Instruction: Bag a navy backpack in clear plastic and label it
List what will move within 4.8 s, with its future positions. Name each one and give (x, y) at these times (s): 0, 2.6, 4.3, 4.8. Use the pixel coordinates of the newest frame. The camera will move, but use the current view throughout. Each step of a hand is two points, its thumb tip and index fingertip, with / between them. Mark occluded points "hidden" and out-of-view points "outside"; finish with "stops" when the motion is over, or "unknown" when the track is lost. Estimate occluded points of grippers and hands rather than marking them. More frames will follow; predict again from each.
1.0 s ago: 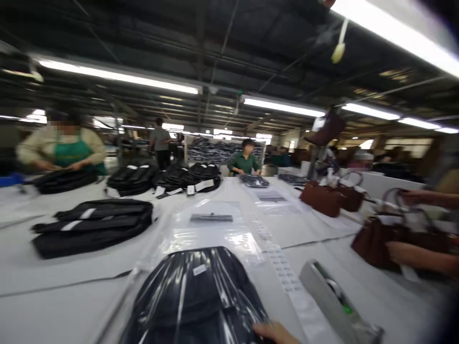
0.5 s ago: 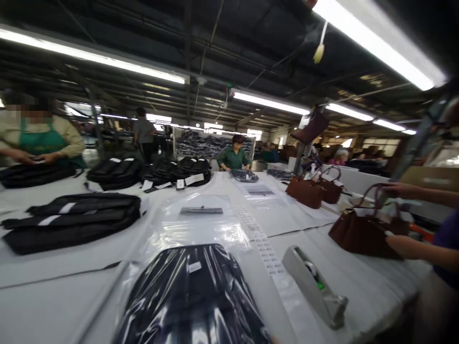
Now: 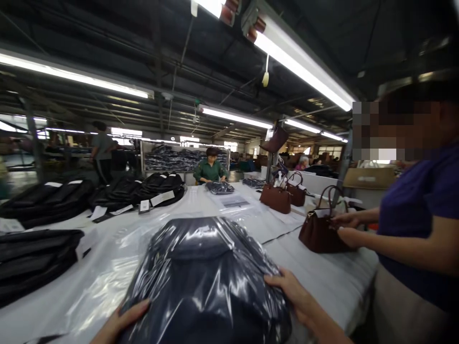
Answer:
navy backpack in clear plastic bag: (207, 282) (257, 241) stops
dark backpack: (32, 263) hidden (161, 325) outside
bunch of white paper hang tags: hidden (41, 309) (160, 269) (171, 253)
left hand: (164, 272)/(161, 266) outside (176, 265)/(173, 276) (174, 255)/(174, 253)
right hand: (264, 278)/(259, 268) outside (189, 285)/(189, 288) (197, 251)/(185, 266)

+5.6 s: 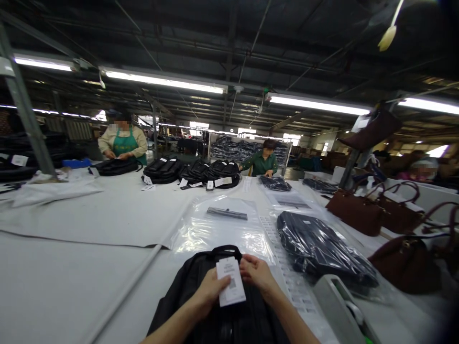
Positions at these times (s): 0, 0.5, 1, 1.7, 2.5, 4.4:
dark backpack: (219, 306) (226, 310) (219, 301) (225, 290) (224, 307) (216, 302)
right hand: (242, 265)/(244, 258) (245, 269)/(245, 276) (241, 260)/(240, 244) (237, 255)/(234, 254) (249, 275)/(249, 273) (266, 293)/(271, 283)

